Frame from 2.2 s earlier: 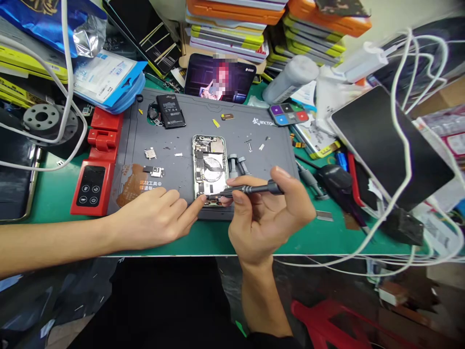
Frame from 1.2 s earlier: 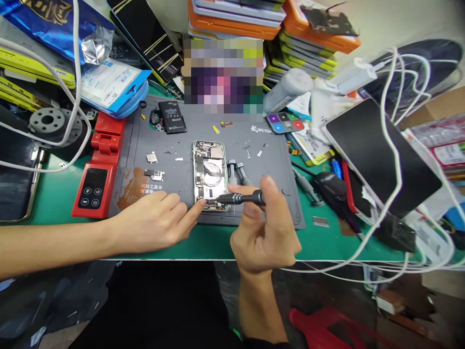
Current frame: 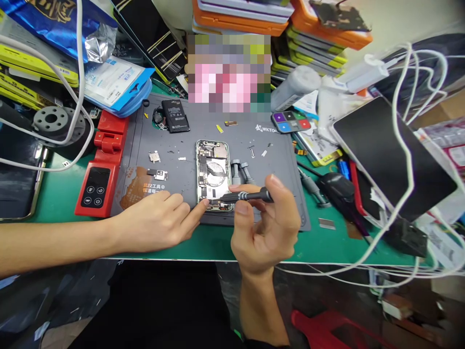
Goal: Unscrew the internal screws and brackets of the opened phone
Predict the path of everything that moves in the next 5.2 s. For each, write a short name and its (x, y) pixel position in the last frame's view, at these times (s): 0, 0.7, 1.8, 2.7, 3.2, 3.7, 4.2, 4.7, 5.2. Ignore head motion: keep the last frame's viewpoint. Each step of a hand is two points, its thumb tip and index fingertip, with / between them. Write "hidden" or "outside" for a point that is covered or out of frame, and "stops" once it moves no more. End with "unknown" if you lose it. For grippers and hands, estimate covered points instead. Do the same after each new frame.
grooved metallic precision screwdriver: (246, 197) (259, 203) (254, 208) (245, 209) (247, 210) (245, 211) (242, 210) (257, 210) (238, 188)
left hand: (193, 220)/(205, 200) (189, 224)/(206, 202) (198, 228)/(203, 202) (197, 227)/(201, 201) (196, 224)/(203, 201) (197, 225)/(202, 201) (195, 226)/(202, 201) (198, 229)/(204, 202) (196, 226)/(205, 203)
right hand: (234, 205)/(274, 189) (240, 207)/(305, 198) (250, 209)/(285, 177) (235, 211)/(265, 184) (239, 210)/(269, 184) (237, 213)/(266, 186) (234, 213)/(264, 183) (256, 211)/(293, 181) (214, 191)/(259, 164)

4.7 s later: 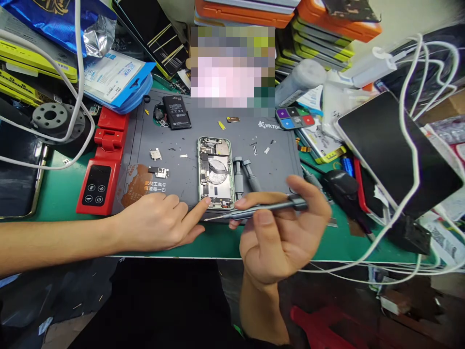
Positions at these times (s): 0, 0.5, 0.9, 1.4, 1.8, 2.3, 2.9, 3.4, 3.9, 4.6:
grooved metallic precision screwdriver: (260, 208) (241, 185) (235, 185) (229, 188) (240, 183) (257, 183) (261, 198) (246, 197) stops
left hand: (200, 227)/(205, 200) (198, 224)/(206, 201) (197, 224)/(204, 203) (197, 224)/(206, 201) (196, 222)/(205, 201) (194, 220)/(204, 202) (203, 223)/(203, 202) stops
right hand: (259, 209)/(298, 179) (216, 189)/(264, 161) (211, 190)/(253, 162) (236, 194)/(246, 167) (221, 191)/(274, 164) (237, 189)/(288, 160) (261, 206)/(307, 163) (242, 206)/(274, 166) stops

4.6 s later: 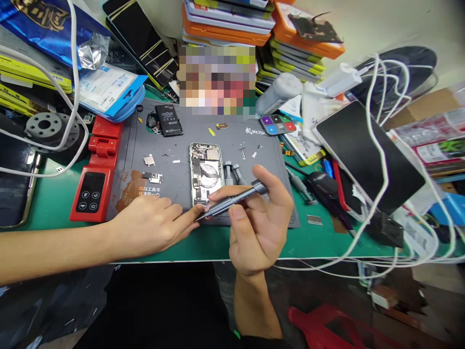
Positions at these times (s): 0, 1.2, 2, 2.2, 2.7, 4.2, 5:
grooved metallic precision screwdriver: (232, 201) (230, 201) (231, 201) (230, 202) (230, 208) (223, 189) (218, 190)
right hand: (235, 209)/(259, 170) (231, 209)/(258, 172) (231, 209)/(255, 171) (232, 211)/(254, 174) (223, 216)/(249, 187) (206, 199)/(243, 177) (221, 197)/(240, 179)

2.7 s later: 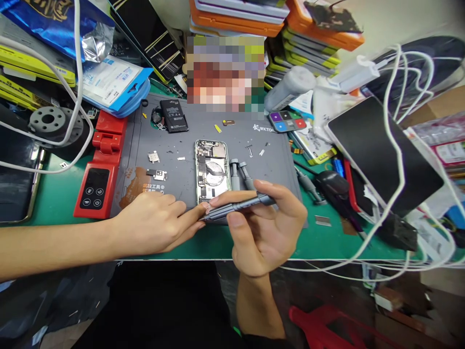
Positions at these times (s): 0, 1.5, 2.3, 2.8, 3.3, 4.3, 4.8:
grooved metallic precision screwdriver: (238, 207) (231, 186) (225, 188) (226, 189) (330, 190) (268, 181) (259, 180)
matte gray precision screwdriver: (247, 177) (247, 177) (247, 177) (247, 177) (247, 177) (247, 177) (249, 190)
right hand: (229, 215)/(259, 185) (212, 197)/(254, 175) (228, 195)/(250, 176) (233, 196)/(251, 177) (333, 179)/(417, 143) (251, 174)/(247, 176) (236, 175)/(242, 183)

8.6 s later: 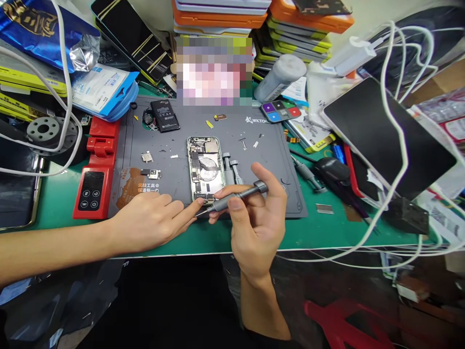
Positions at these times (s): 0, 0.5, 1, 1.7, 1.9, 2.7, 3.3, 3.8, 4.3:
matte gray precision screwdriver: (232, 198) (233, 198) (241, 198) (234, 191) (230, 189) (223, 195) (237, 191) (240, 191) (240, 195)
small silver and black metal bracket: (151, 174) (151, 174) (151, 174) (151, 174) (151, 174) (151, 174) (154, 177) (156, 181) (171, 198)
left hand: (191, 218)/(200, 200) (191, 217)/(199, 200) (192, 220)/(197, 200) (190, 215)/(192, 194) (190, 215)/(193, 194) (188, 216)/(192, 194) (165, 186)/(164, 175) (160, 185)/(154, 178) (183, 190)/(173, 192)
right hand: (232, 198)/(253, 168) (231, 197)/(252, 168) (244, 198)/(272, 165) (215, 197)/(252, 176) (212, 196)/(249, 177) (231, 200)/(243, 182) (226, 197)/(241, 179) (231, 198)/(263, 173) (235, 201)/(265, 173)

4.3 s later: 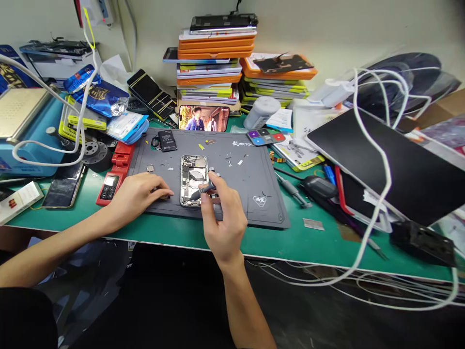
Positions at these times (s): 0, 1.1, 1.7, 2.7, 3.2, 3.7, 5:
matte gray precision screwdriver: (203, 191) (203, 192) (206, 192) (270, 197) (265, 195) (262, 194) (251, 196)
small silver and black metal bracket: (165, 197) (166, 208) (170, 211) hidden hidden hidden hidden
left hand: (173, 190)/(168, 193) (163, 183)/(166, 185) (167, 215)/(170, 211) (208, 206)/(203, 197) (194, 217)/(205, 204) (194, 216)/(204, 204) (185, 221)/(206, 216)
right hand: (205, 198)/(211, 175) (208, 199)/(214, 176) (207, 200)/(220, 177) (276, 196)/(297, 180) (271, 195)/(290, 178) (267, 192)/(287, 177) (243, 200)/(279, 178)

